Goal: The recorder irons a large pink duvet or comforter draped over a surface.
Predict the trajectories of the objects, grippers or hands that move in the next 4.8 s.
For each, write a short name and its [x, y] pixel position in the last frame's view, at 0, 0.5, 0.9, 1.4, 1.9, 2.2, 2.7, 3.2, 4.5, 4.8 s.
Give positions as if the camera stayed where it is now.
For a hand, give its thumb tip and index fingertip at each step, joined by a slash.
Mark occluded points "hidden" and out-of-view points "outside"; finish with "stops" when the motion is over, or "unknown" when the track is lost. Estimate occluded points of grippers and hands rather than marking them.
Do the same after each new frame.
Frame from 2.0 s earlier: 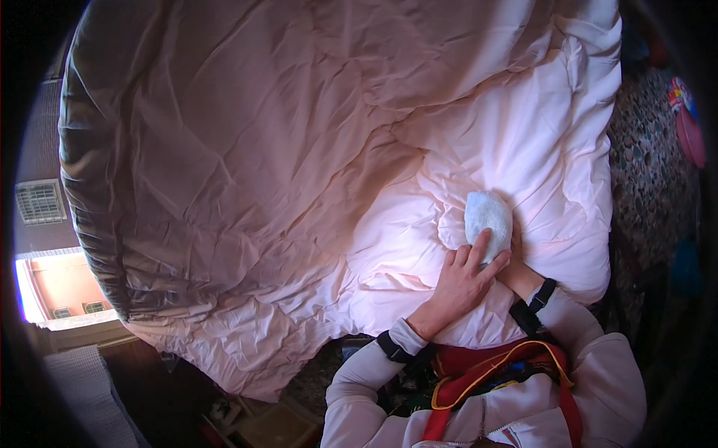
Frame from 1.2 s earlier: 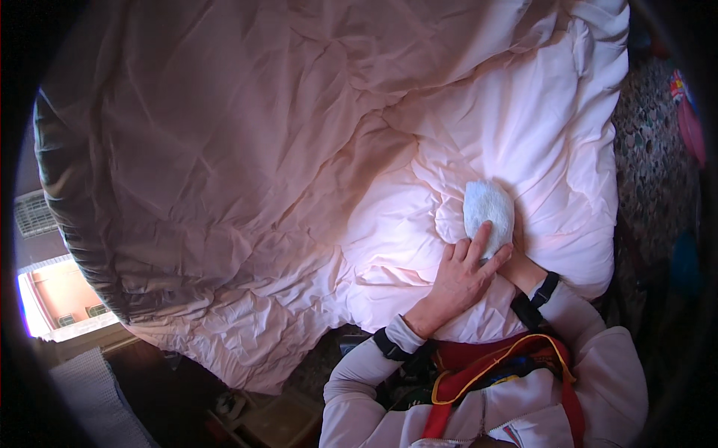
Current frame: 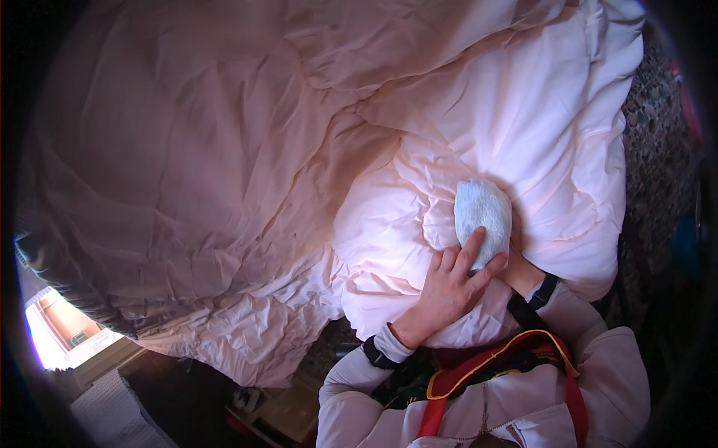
light blue cloth: [482, 220] [484, 217] [482, 228] [481, 243] [481, 230] [481, 220] [485, 205] [486, 202] stops
left hand: [480, 279]/[504, 255] [480, 278]/[504, 253] [479, 286]/[504, 260] [479, 297]/[501, 272] [478, 286]/[501, 262] [479, 279]/[501, 256] [483, 271]/[505, 246] [484, 268]/[506, 244] [488, 268]/[509, 245] [490, 267]/[511, 244]
right hand: [480, 230]/[469, 199] [476, 222]/[471, 194] [483, 228]/[469, 204] [492, 231]/[465, 218] [470, 235]/[463, 210] [486, 215]/[470, 193] [472, 210]/[471, 183] [470, 209]/[480, 176] [484, 203]/[477, 178] [490, 203]/[473, 182]

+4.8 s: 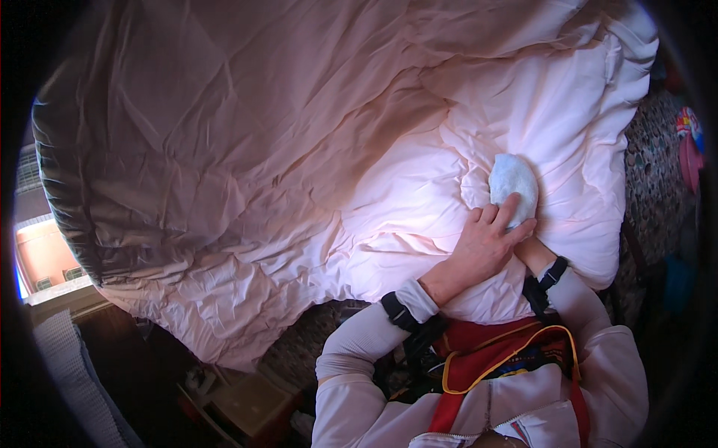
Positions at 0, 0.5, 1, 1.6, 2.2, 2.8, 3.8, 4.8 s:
light blue cloth: [514, 188] [519, 188] [521, 194] [507, 213] [512, 197] [518, 186] [519, 192] [510, 207]
left hand: [511, 245]/[535, 221] [512, 246]/[536, 222] [511, 251]/[537, 223] [501, 262]/[530, 234] [505, 252]/[532, 226] [513, 244]/[535, 221] [511, 249]/[536, 223] [503, 256]/[532, 231]
right hand: [510, 194]/[493, 176] [511, 198]/[497, 179] [501, 203]/[495, 183] [505, 212]/[493, 193] [502, 205]/[499, 179] [508, 197]/[497, 172] [506, 197]/[494, 179] [505, 209]/[494, 192]

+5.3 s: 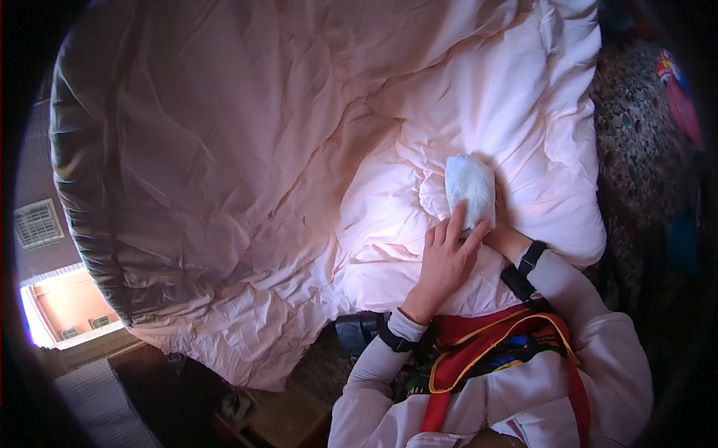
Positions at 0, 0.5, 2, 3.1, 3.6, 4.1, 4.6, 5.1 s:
left hand: [474, 247]/[489, 222] [470, 238]/[480, 212] [477, 212]/[482, 187] [480, 229]/[483, 206] [484, 238]/[490, 214] [494, 291]/[506, 275] [490, 297]/[505, 280] [492, 302]/[500, 284]
right hand: [466, 199]/[458, 176] [459, 200]/[452, 174] [469, 375]/[440, 390] [434, 177]/[424, 163] [437, 179]/[430, 172] stops

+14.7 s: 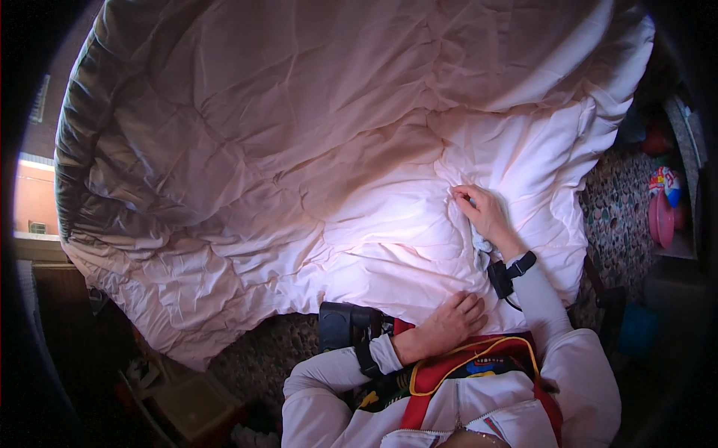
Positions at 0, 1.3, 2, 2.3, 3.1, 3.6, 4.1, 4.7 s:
right hand: [459, 198]/[457, 191] [459, 197]/[455, 189] [465, 205]/[463, 198] [472, 224]/[469, 220] stops

